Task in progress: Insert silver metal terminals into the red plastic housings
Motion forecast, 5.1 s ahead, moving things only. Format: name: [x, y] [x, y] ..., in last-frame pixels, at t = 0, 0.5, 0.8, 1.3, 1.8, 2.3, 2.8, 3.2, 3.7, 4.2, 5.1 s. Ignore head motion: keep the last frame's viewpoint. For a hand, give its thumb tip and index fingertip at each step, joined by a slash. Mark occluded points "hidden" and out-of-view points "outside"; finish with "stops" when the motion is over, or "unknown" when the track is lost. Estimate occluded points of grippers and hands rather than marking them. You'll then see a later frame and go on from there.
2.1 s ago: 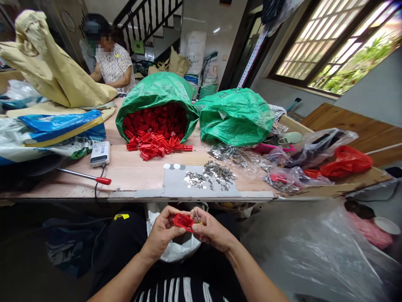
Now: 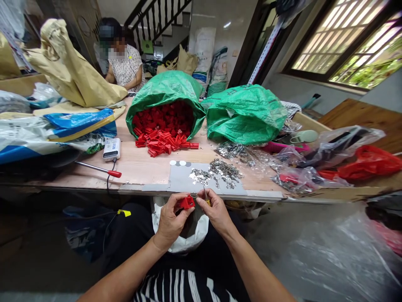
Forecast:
red plastic housing: [187, 202] [187, 204] [185, 201] [186, 201] [182, 191] [179, 185] stops
small yellow-handled screwdriver: [207, 197] [202, 199] [203, 197] [201, 199] [198, 191] [191, 191] [187, 191] [186, 190] [187, 190] [186, 190] [191, 192]
left hand: [192, 208]/[189, 197] [192, 209]/[191, 197] [191, 205]/[187, 195] [190, 206]/[188, 192] [188, 197]/[186, 187] [184, 191]/[185, 179] stops
right hand: [197, 198]/[198, 197] [193, 200]/[194, 198] [195, 199]/[195, 198] [193, 201]/[194, 199] [194, 195]/[191, 188] [192, 193]/[188, 191] [191, 192]/[186, 191] [191, 191]/[187, 192] [191, 192]/[187, 191] [190, 191]/[185, 191] [194, 193]/[190, 193]

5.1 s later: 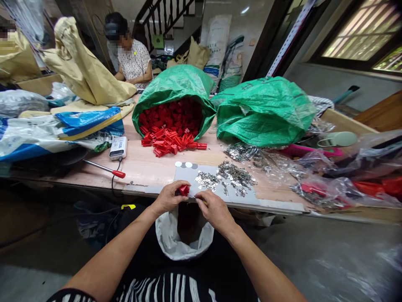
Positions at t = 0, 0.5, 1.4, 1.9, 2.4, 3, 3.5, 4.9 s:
red plastic housing: [184, 190] [183, 189] [185, 190] [185, 190] [185, 191] [186, 207] [186, 208] hidden
small yellow-handled screwdriver: [195, 198] [192, 198] [193, 198] [193, 198] [192, 197] [198, 207] hidden hidden
left hand: [187, 199]/[190, 186] [189, 199]/[188, 188] [190, 199]/[190, 187] [189, 199]/[190, 188] [189, 199]/[189, 189] [186, 197]/[184, 199] [183, 196]/[186, 201] [167, 208]/[170, 202]
right hand: [198, 199]/[194, 198] [195, 198]/[191, 197] [196, 198]/[192, 197] [195, 198]/[192, 198] [194, 198]/[191, 196] [196, 213]/[191, 198] [194, 211]/[187, 203] [183, 183]/[179, 177]

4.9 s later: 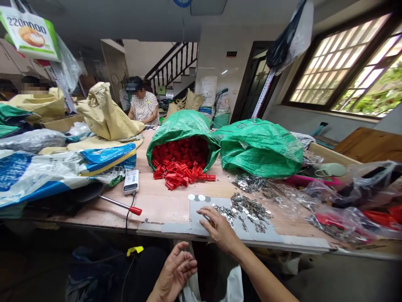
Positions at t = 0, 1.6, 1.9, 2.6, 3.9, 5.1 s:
red plastic housing: hidden hidden [205, 285] [200, 279] [211, 265] [214, 278]
small yellow-handled screwdriver: hidden hidden hidden [250, 223] [232, 256] [234, 271]
silver metal terminal: hidden hidden hidden [247, 222] [221, 255] [220, 268]

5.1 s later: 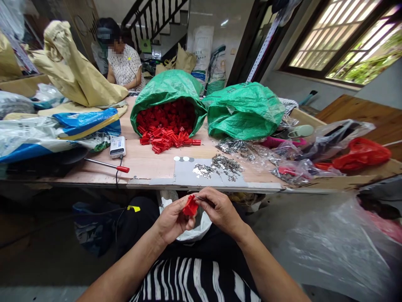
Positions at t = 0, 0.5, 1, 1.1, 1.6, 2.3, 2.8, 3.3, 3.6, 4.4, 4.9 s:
red plastic housing: [190, 206] [192, 209] [197, 204] [198, 204] [197, 206] [188, 200] [184, 200] [185, 199] [180, 191] [185, 191] [188, 190]
small yellow-handled screwdriver: [205, 200] [205, 198] [211, 201] [212, 201] [209, 201] [209, 183] [206, 180] [204, 178] [202, 176] [201, 193] [202, 192]
silver metal terminal: hidden hidden hidden hidden hidden hidden hidden [197, 169] [196, 178] [191, 195] hidden
left hand: [189, 199]/[196, 198] [191, 198]/[197, 190] [195, 200]/[200, 195] [201, 209]/[201, 197] [199, 213]/[202, 201] [187, 202]/[187, 189] [183, 198]/[184, 187] [183, 197]/[184, 187] [179, 190]/[179, 182] [185, 188]/[186, 178] [189, 189]/[188, 179]
right hand: [198, 200]/[192, 200] [198, 202]/[201, 202] [201, 203]/[206, 202] [202, 202]/[207, 202] [203, 206]/[203, 201] [202, 186]/[201, 184] [201, 177]/[198, 177] [201, 175]/[198, 175] [197, 178]/[197, 179] [193, 195]/[193, 196] [196, 197]/[194, 191]

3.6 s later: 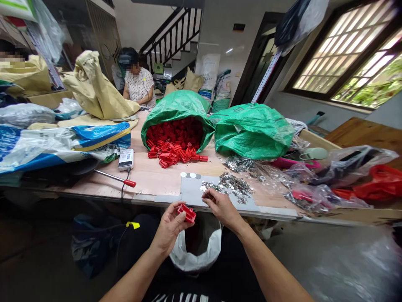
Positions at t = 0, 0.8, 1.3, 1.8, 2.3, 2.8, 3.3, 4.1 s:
red plastic housing: [187, 213] [192, 213] [195, 213] [190, 196] [190, 198] [190, 199] [191, 201] [196, 215]
small yellow-handled screwdriver: [210, 196] [209, 217] [210, 216] [207, 204] [200, 204] [198, 205] [198, 204] hidden
silver metal terminal: [203, 199] [198, 219] hidden hidden hidden hidden hidden hidden
left hand: [185, 211]/[185, 202] [192, 211]/[193, 198] [196, 211]/[195, 200] [194, 203]/[195, 191] [194, 204]/[196, 191] [194, 204]/[195, 192] [195, 206]/[195, 195] [192, 206]/[196, 208]
right hand: [204, 199]/[204, 200] [200, 218]/[200, 220] [203, 221]/[201, 214] [205, 206]/[200, 201] [201, 206]/[196, 204] [201, 205]/[197, 204] [199, 206]/[195, 204] [205, 220]/[197, 208]

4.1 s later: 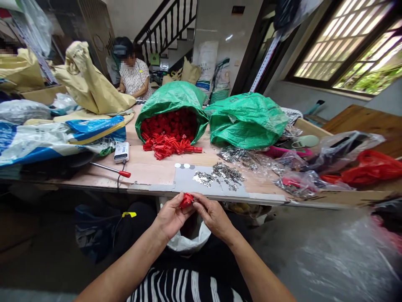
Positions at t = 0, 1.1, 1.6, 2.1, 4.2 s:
white woven sack: [187, 230] [184, 227] [193, 227] [189, 223] [187, 208]
left hand: [183, 193]/[187, 194] [175, 215]/[161, 202] [178, 216]/[180, 218] [165, 211]/[167, 211] [147, 143]/[136, 143]
right hand: [195, 204]/[188, 194] [200, 209]/[208, 203] [206, 201]/[208, 200] [208, 197]/[206, 198] [221, 197]/[217, 192]

